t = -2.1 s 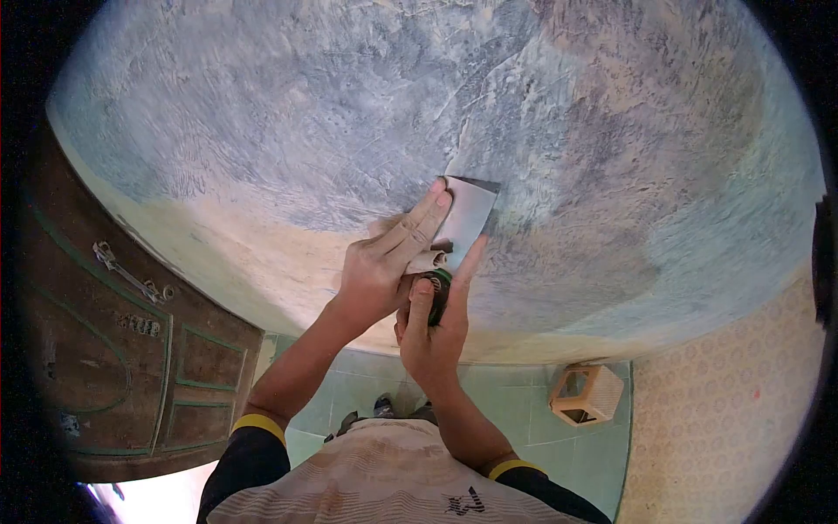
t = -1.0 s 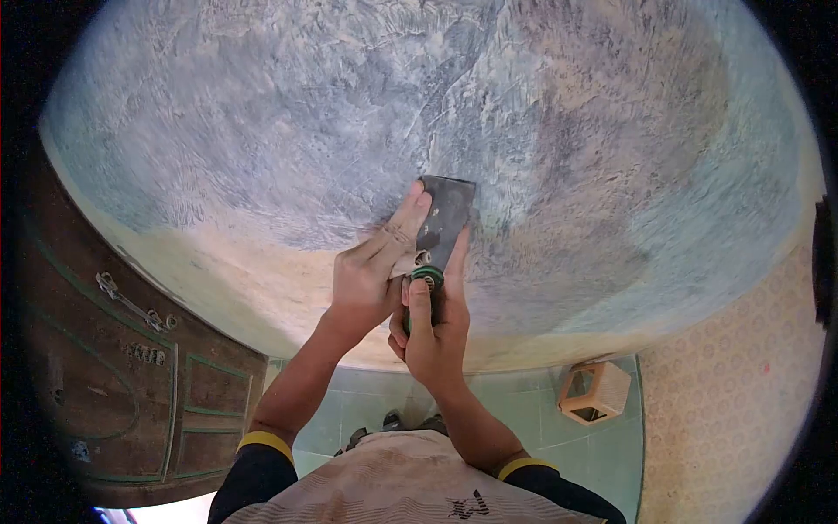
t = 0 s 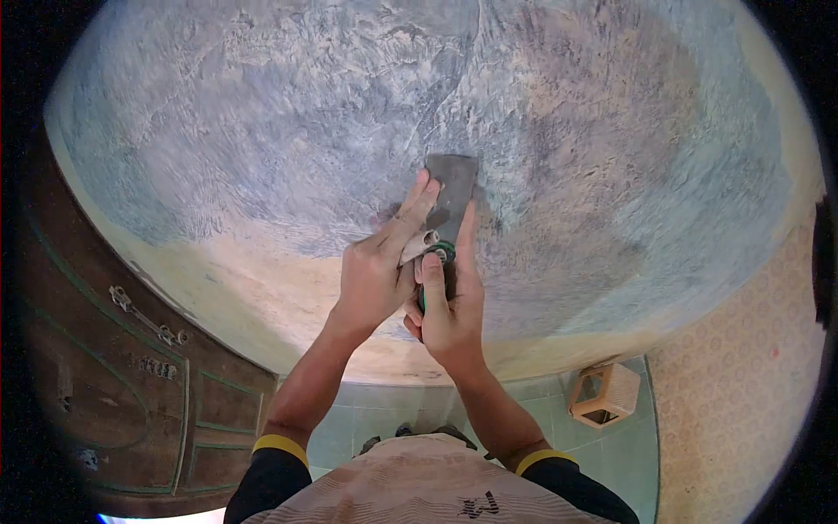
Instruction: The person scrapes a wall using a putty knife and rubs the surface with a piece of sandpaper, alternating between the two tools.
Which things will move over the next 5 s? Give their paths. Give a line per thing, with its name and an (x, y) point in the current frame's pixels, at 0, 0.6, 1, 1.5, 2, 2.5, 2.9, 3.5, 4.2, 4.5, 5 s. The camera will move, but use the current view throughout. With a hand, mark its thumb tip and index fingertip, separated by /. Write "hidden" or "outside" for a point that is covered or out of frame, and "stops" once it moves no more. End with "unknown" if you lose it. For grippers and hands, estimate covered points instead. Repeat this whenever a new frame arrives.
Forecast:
putty knife with green and black handle: (444, 231) (447, 240) (449, 297) (471, 385) (514, 403) (530, 416) (562, 412) (523, 421) (353, 519) outside (299, 508)
rolled piece of sandpaper: (419, 245) (430, 253) (429, 305) (456, 367) (478, 412) (441, 378) (438, 152) (421, 423) outside outside (285, 517)
left hand: (420, 244)/(432, 186) (425, 251)/(434, 192) (426, 305)/(438, 267) (468, 374)/(453, 367) (488, 420)/(482, 415) (443, 375)/(437, 373) (436, 175)/(426, 148) (425, 420)/(417, 423) outside outside (287, 512)/(295, 510)
right hand: (434, 260)/(469, 214) (439, 261)/(472, 216) (443, 321)/(466, 280) (464, 392)/(463, 398) (500, 419)/(502, 418) (524, 432)/(523, 433) (554, 420)/(554, 427) (523, 427)/(520, 430) outside/(366, 512) outside (313, 518)/(309, 504)

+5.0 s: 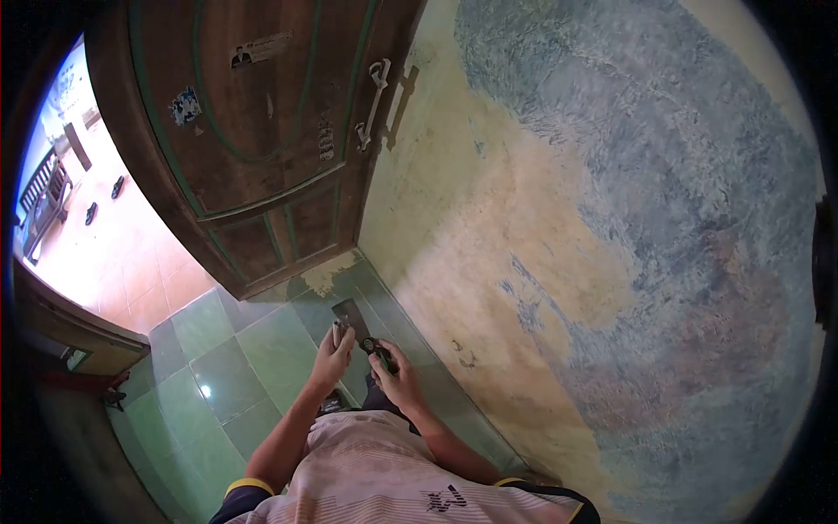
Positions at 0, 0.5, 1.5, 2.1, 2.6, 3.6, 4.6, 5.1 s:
putty knife with green and black handle: (365, 339) (421, 248) (457, 116) (460, 111) (459, 108) (451, 92) (450, 92) (447, 83)
rolled piece of sandpaper: (338, 334) (392, 230) (441, 99) (443, 95) (441, 93) (435, 77) (436, 73) (432, 66)
left hand: (351, 332)/(353, 337) (407, 222)/(405, 245) (454, 90)/(457, 108) (458, 88)/(458, 104) (456, 88)/(458, 104) (450, 68)/(450, 88) (453, 64)/(453, 80) (447, 54)/(448, 69)
right hand: (373, 357)/(375, 344) (428, 268)/(429, 249) (452, 133)/(461, 128) (456, 126)/(466, 120) (457, 125)/(467, 118) (448, 104)/(459, 100) (446, 100)/(452, 101) (449, 88)/(454, 87)

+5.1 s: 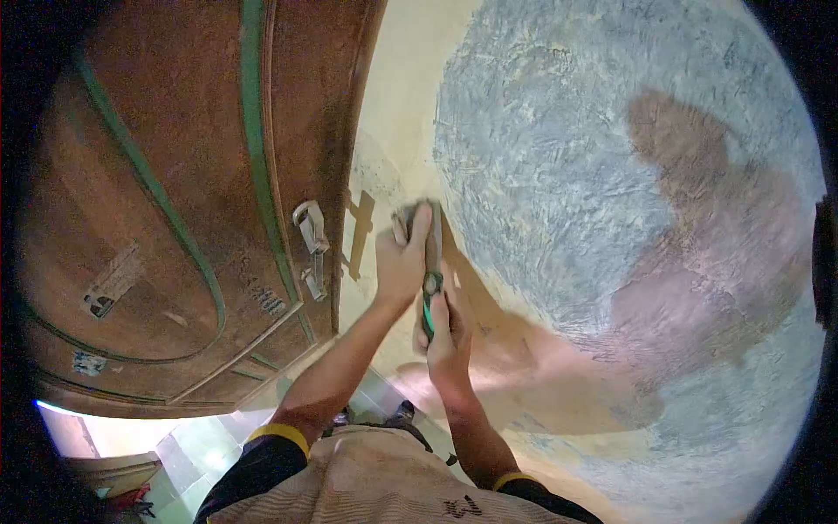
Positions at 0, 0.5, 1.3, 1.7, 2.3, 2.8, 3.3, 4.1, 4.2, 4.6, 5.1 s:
putty knife with green and black handle: (432, 269) (424, 250) (427, 254) (418, 228) (426, 249) (437, 268) (439, 282) (425, 248) (436, 271) (424, 229) (427, 257)
rolled piece of sandpaper: (399, 228) (395, 206) (397, 214) (388, 183) (398, 206) (409, 226) (411, 241) (396, 200) (407, 224) (390, 183) (400, 210)
left hand: (426, 204)/(428, 221) (423, 200)/(427, 214) (421, 190)/(422, 206) (420, 177)/(422, 195) (429, 196)/(430, 226) (440, 205)/(440, 235) (442, 219)/(441, 248) (432, 194)/(430, 217) (438, 196)/(434, 214) (422, 167)/(417, 190) (434, 186)/(424, 209)
right hand: (439, 292)/(444, 262) (431, 280)/(438, 249) (428, 279)/(434, 251) (419, 266)/(427, 238) (426, 284)/(420, 270) (436, 295)/(418, 285) (437, 304)/(442, 276) (430, 288)/(435, 256) (431, 294)/(436, 262) (429, 262)/(433, 228) (418, 280)/(420, 250)

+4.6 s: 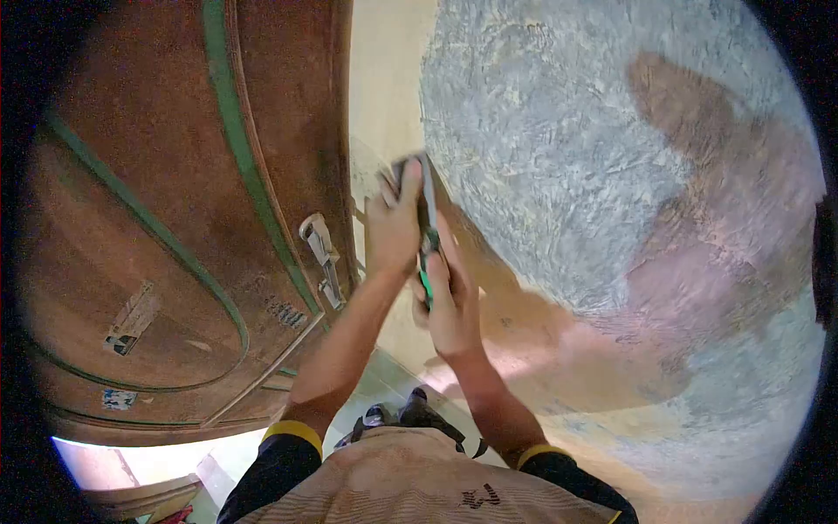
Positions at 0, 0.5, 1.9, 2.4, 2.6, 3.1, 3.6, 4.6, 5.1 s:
putty knife with green and black handle: (427, 229) (434, 257) (469, 388) (489, 372) (479, 345) (503, 274) (510, 269) (522, 264) (533, 263)
rolled piece of sandpaper: (388, 187) (401, 213) (419, 400) (442, 383) (450, 349) (468, 267) (467, 258) (472, 255) (481, 255)
left hand: (416, 167)/(416, 190) (431, 185)/(426, 208) (423, 387)/(425, 395) (454, 370)/(448, 353) (459, 343)/(470, 321) (483, 256)/(489, 217) (485, 243)/(489, 209) (495, 248)/(494, 212) (498, 247)/(502, 214)
right hand: (435, 263)/(436, 228) (427, 282)/(427, 251) (476, 406)/(473, 381) (496, 396)/(497, 368) (492, 376)/(496, 348) (504, 320)/(532, 270) (525, 318)/(531, 266) (549, 306)/(548, 259) (557, 306)/(560, 262)

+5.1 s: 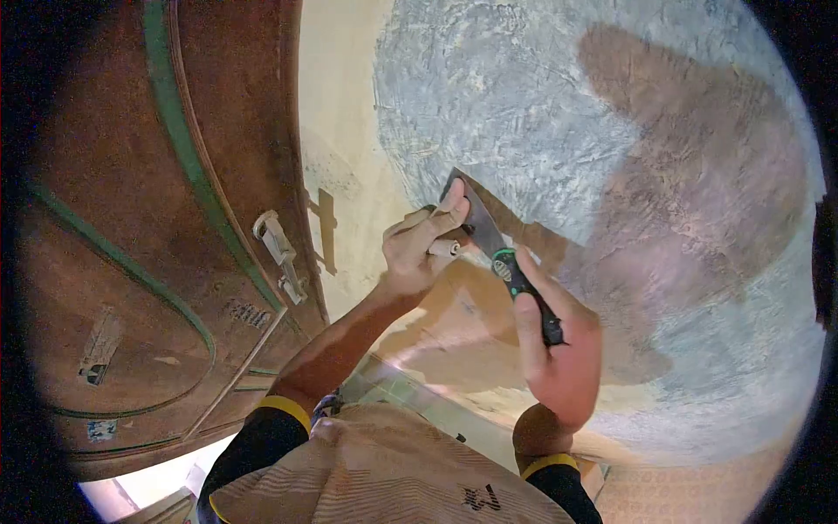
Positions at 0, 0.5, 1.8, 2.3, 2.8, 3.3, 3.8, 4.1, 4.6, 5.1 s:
putty knife with green and black handle: (499, 255) (507, 261) (468, 248) (454, 266) (394, 212) (416, 275) (409, 242) (418, 267) (412, 251) (406, 233)
rolled piece of sandpaper: (443, 248) (453, 254) (445, 265) (433, 283) (375, 228) (381, 234) (386, 240) (385, 238) stops
left hand: (460, 237)/(464, 204) (472, 242)/(477, 210) (461, 262)/(437, 201) (421, 258)/(413, 205) (387, 229)/(380, 167) (392, 249)/(411, 209) (388, 234)/(411, 191) (397, 251)/(422, 213) (395, 240)/(413, 199) (398, 230)/(403, 185)
right hand: (527, 302)/(528, 257) (537, 307)/(541, 265) (501, 298)/(502, 272) (448, 303)/(459, 275) (396, 266)/(418, 232) (409, 298)/(428, 276) (401, 286)/(424, 260) (406, 297)/(430, 270) (408, 293)/(433, 263) (400, 283)/(419, 254)

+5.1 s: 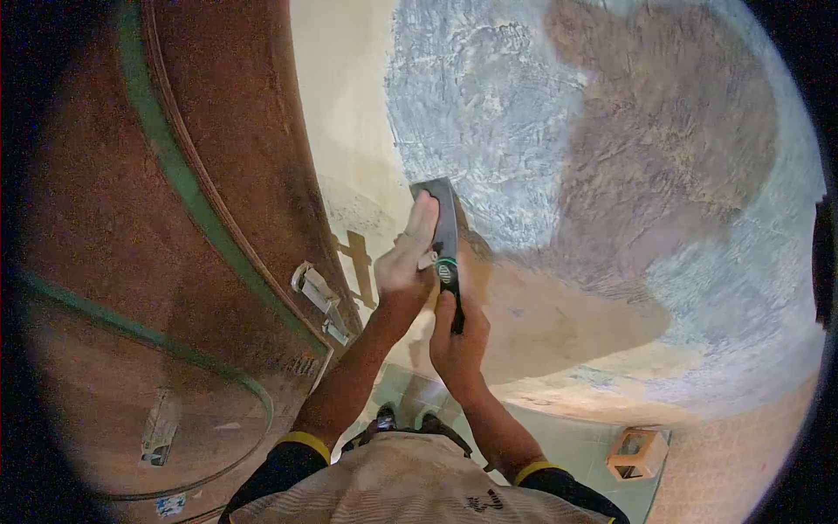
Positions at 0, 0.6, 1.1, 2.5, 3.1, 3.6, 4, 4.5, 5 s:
putty knife with green and black handle: (446, 257) (456, 269) (445, 265) (567, 335) (562, 315) (570, 330) (584, 334) (571, 322) (587, 334)
rolled piece of sandpaper: (426, 261) (434, 272) (424, 269) (544, 340) (529, 334) (536, 338) (547, 339) (534, 325) (538, 344)
left hand: (438, 256)/(435, 213) (428, 270)/(441, 223) (427, 267)/(436, 218) (529, 334)/(540, 295) (526, 332)/(533, 289) (537, 325)/(547, 293) (546, 324)/(553, 299) (542, 315)/(551, 285) (543, 322)/(554, 301)
right hand: (451, 305)/(462, 274) (453, 313)/(462, 283) (458, 308)/(463, 274) (571, 359)/(576, 327) (594, 338)/(585, 312) (598, 343)/(585, 325) (605, 351)/(602, 326) (597, 335)/(591, 319) (612, 355)/(608, 339)

